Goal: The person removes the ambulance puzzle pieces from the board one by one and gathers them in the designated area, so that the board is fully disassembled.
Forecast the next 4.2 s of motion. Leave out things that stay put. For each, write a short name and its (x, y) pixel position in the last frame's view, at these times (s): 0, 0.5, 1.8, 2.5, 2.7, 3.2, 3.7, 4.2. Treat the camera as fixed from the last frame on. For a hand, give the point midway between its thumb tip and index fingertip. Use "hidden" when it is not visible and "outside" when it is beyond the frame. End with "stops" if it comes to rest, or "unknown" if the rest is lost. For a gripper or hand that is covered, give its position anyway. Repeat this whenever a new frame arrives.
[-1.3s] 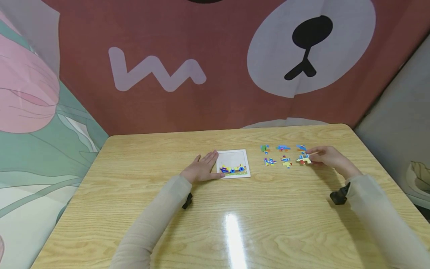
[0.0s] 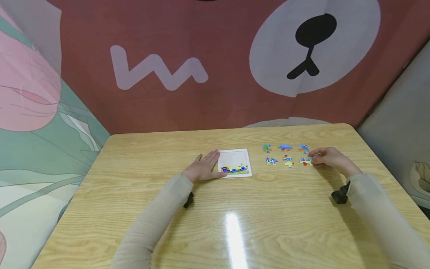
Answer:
yellow puzzle piece with blue-red stripe: (226, 170) (226, 170) (226, 170) (226, 170) (226, 169) (226, 168) (229, 164) (246, 160)
right hand: (312, 159) (301, 149) (230, 169) (228, 170) (228, 169) (229, 168) (231, 161) (249, 157)

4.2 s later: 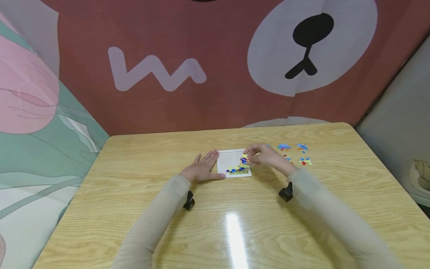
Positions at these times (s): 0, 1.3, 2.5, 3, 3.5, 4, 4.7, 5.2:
yellow puzzle piece with blue-red stripe: (245, 160) (273, 170) (276, 176) stops
right hand: (248, 157) (277, 165) (278, 170) (279, 171) (279, 171) (278, 171) (262, 162) (242, 166)

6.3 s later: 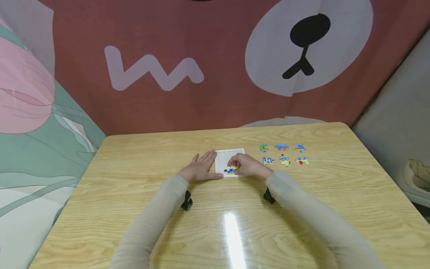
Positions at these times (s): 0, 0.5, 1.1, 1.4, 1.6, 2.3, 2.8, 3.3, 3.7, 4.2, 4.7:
yellow puzzle piece with wheel and blue tabs: (230, 170) (230, 170) (231, 170) (231, 170) (231, 169) (233, 166) (242, 162) (257, 162) (265, 163) (275, 163) (286, 166)
right hand: (233, 171) (234, 171) (233, 170) (233, 170) (233, 169) (237, 164) (248, 160) (263, 160) (271, 161) (281, 163) (292, 164)

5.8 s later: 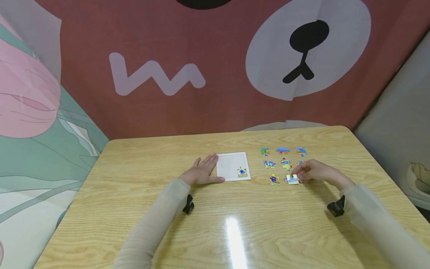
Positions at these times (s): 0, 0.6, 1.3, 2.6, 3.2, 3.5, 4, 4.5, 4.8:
right hand: (298, 177) (298, 177) (300, 178) (281, 166) (254, 165) (246, 169) (246, 172) stops

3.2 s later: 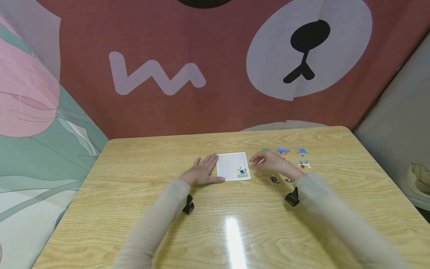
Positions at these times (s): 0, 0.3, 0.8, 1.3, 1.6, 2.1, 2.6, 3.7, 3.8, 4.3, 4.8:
yellow corner puzzle piece with wheel: (242, 172) (242, 172) (242, 172) (242, 173) (241, 173) (242, 171) (243, 170) (264, 165) (266, 166) (280, 168) (292, 170)
right hand: (254, 165) (247, 169) (246, 172) (244, 172) (244, 172) (245, 170) (247, 168) (268, 162) (270, 162) (283, 164) (295, 166)

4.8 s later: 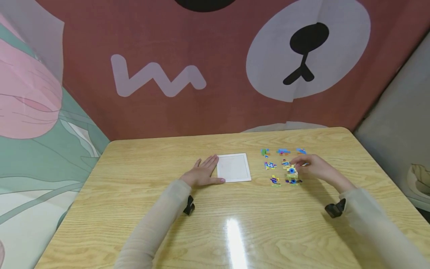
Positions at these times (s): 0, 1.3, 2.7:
yellow corner puzzle piece with wheel: (292, 171) (314, 178) (313, 180)
right hand: (295, 166) (316, 173) unknown

